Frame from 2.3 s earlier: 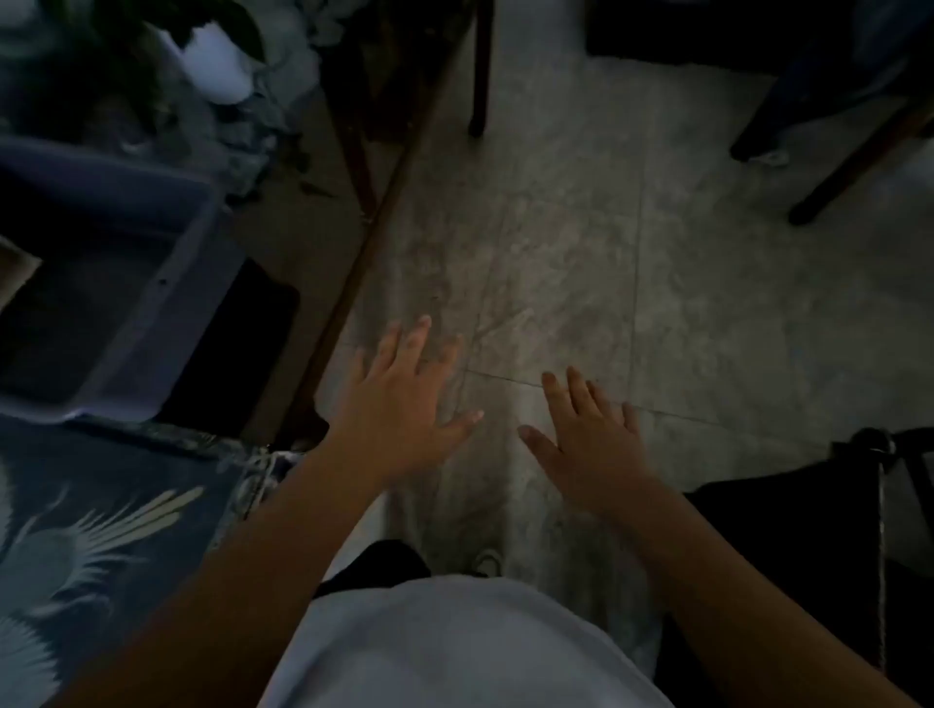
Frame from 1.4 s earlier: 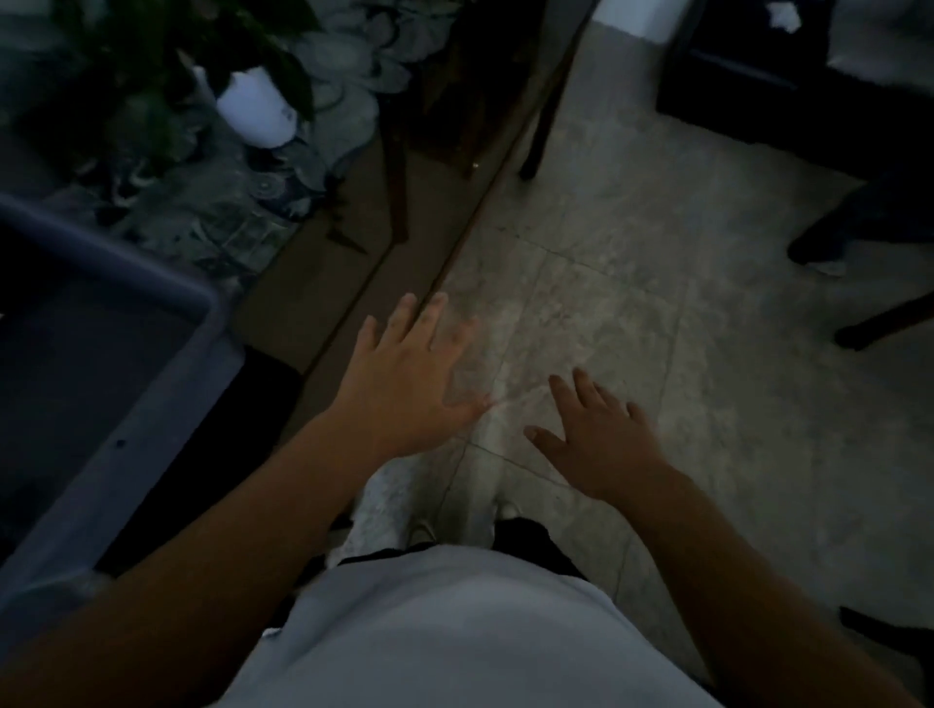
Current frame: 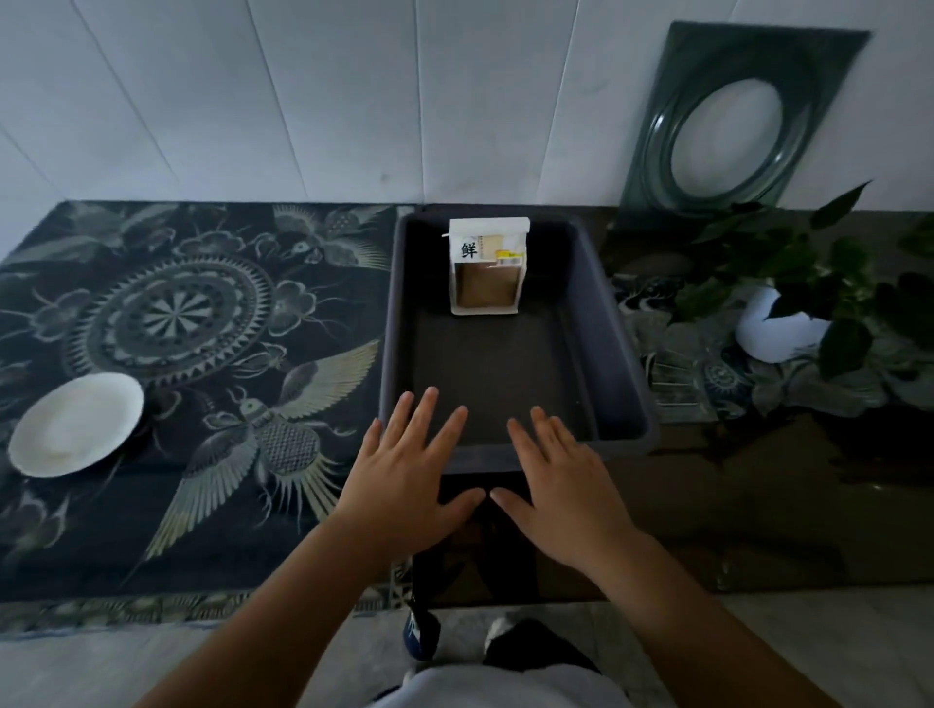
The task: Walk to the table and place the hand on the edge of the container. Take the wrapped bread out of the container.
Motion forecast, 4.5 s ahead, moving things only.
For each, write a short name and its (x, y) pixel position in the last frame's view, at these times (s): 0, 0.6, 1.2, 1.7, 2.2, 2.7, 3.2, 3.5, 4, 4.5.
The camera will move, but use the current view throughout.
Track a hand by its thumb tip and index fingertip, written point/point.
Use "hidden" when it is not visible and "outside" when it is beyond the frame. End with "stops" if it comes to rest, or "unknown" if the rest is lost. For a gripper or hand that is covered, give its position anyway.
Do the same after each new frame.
white bread bag with clear window: (487, 264) (487, 264) (483, 284) (483, 288) (505, 417) (508, 432) (510, 432) (515, 428) (514, 428) (506, 429)
stack of brown bread slices: (486, 286) (486, 286) (488, 280) (486, 283) (515, 414) hidden hidden hidden hidden hidden
left hand: (482, 489)/(461, 400) (502, 323)/(478, 269) (464, 239)/(474, 223) (458, 243)/(467, 228) (483, 360)/(495, 333) (480, 447)/(502, 403) (499, 421)/(503, 401) (498, 436)/(504, 410) (514, 405)/(514, 388) (508, 383)/(513, 374)
right hand: (489, 485)/(512, 412) (514, 306)/(523, 252) (510, 242)/(503, 223) (510, 236)/(502, 227) (548, 340)/(532, 326) (555, 406)/(536, 375) (548, 410)/(538, 373) (560, 395)/(561, 394) (546, 388)/(546, 386) (531, 373)/(530, 379)

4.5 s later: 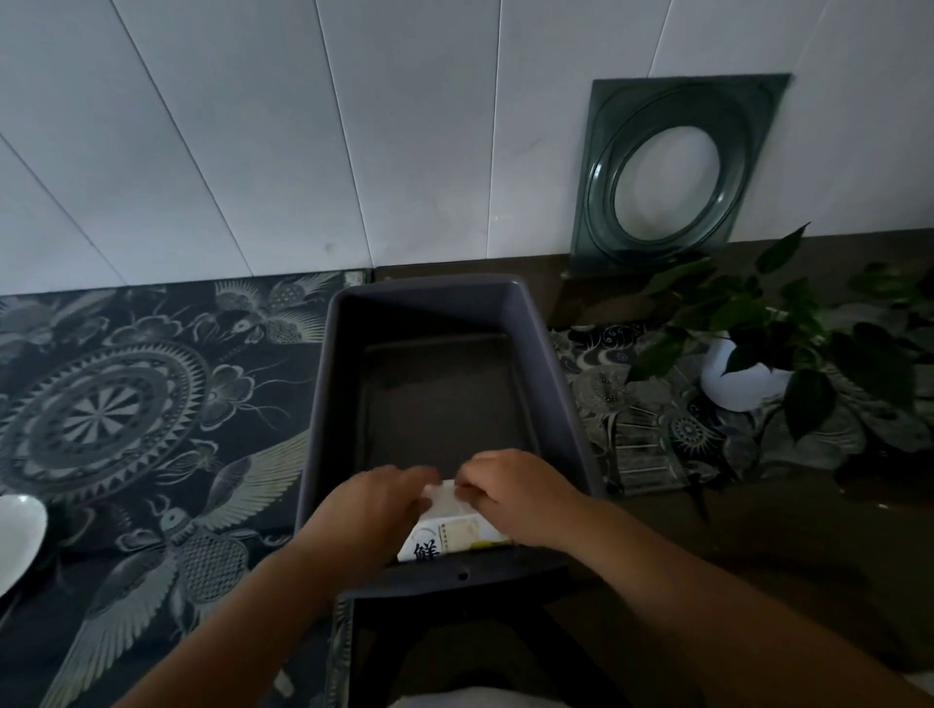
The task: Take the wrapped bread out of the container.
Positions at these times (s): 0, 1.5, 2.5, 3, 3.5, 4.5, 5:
white bread bag with clear window: (451, 527) (451, 499) (451, 501) (448, 494) (440, 513) (452, 508) (449, 491)
left hand: (427, 498)/(435, 484) (405, 555)/(381, 524) (404, 505)/(424, 508) (378, 510)/(377, 506) (397, 528)/(393, 516) (420, 523)/(410, 504) (447, 536)/(417, 423)
right hand: (453, 483)/(456, 486) (485, 515)/(464, 473) (485, 503)/(501, 509) (510, 495)/(519, 495) (442, 534)/(438, 523) (425, 499)/(422, 492) (437, 486)/(421, 466)

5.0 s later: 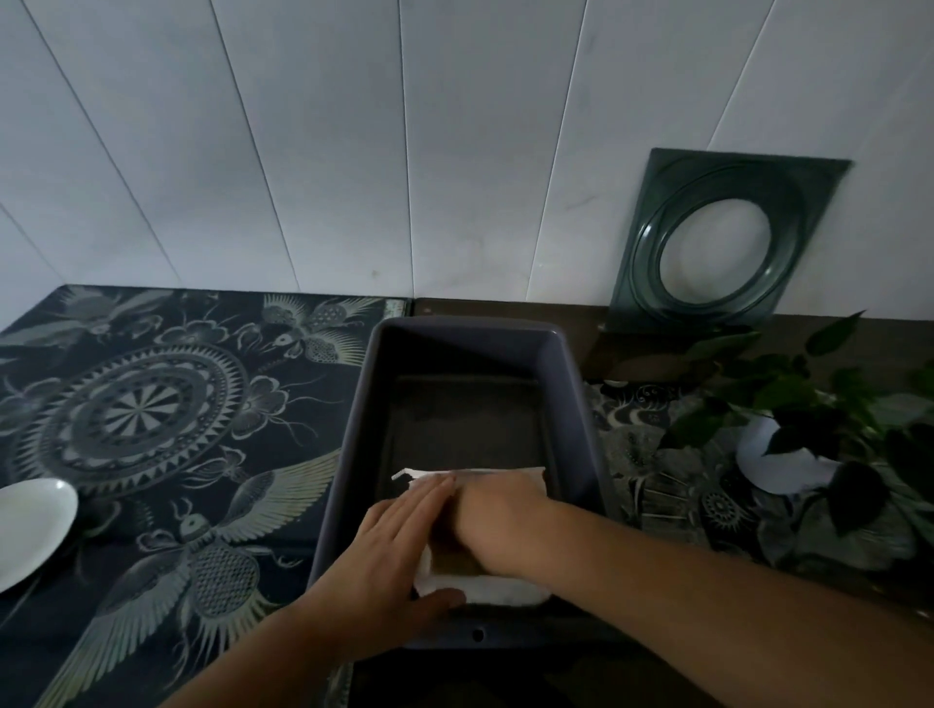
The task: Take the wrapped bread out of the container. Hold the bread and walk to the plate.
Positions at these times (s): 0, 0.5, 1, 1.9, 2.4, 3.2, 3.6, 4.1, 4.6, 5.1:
white bread bag with clear window: (479, 546) (491, 564) stops
stack of brown bread slices: (457, 555) (513, 471) (511, 498) (282, 612) outside hidden hidden outside outside outside
left hand: (475, 597)/(456, 473) (494, 483)/(482, 424) (489, 453)/(494, 450) (245, 606)/(273, 579) outside unknown
right hand: (464, 537)/(449, 513) (477, 464)/(458, 410) (528, 499)/(531, 459) (332, 577)/(343, 538) outside unknown

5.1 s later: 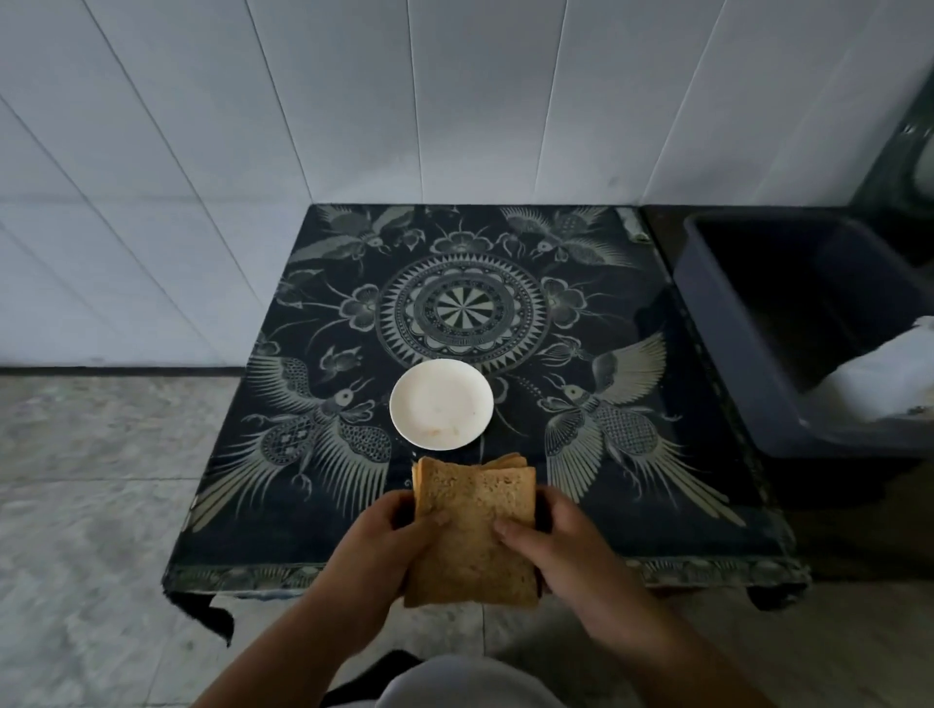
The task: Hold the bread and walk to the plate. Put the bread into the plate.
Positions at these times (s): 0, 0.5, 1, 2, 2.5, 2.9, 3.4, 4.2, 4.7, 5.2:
stack of brown bread slices: (473, 531) (434, 442) (439, 389) (438, 369) (438, 368) (440, 376) (439, 374) (439, 384) stops
left hand: (441, 517)/(441, 503) (411, 424)/(409, 420) (417, 372)/(409, 366) (430, 363)/(414, 358) (430, 364)/(424, 365) (433, 384)/(424, 373) (432, 391)/(418, 368) (428, 402)/(422, 398) (427, 406)/(426, 402) (424, 384)/(426, 369)
right hand: (492, 520)/(501, 495) (446, 430)/(462, 418) (448, 383)/(467, 374) (445, 376)/(471, 365) (445, 377)/(462, 370) (447, 383)/(464, 371) (448, 383)/(469, 362) (441, 412)/(466, 391) (444, 414)/(461, 398) (457, 374)/(461, 370)

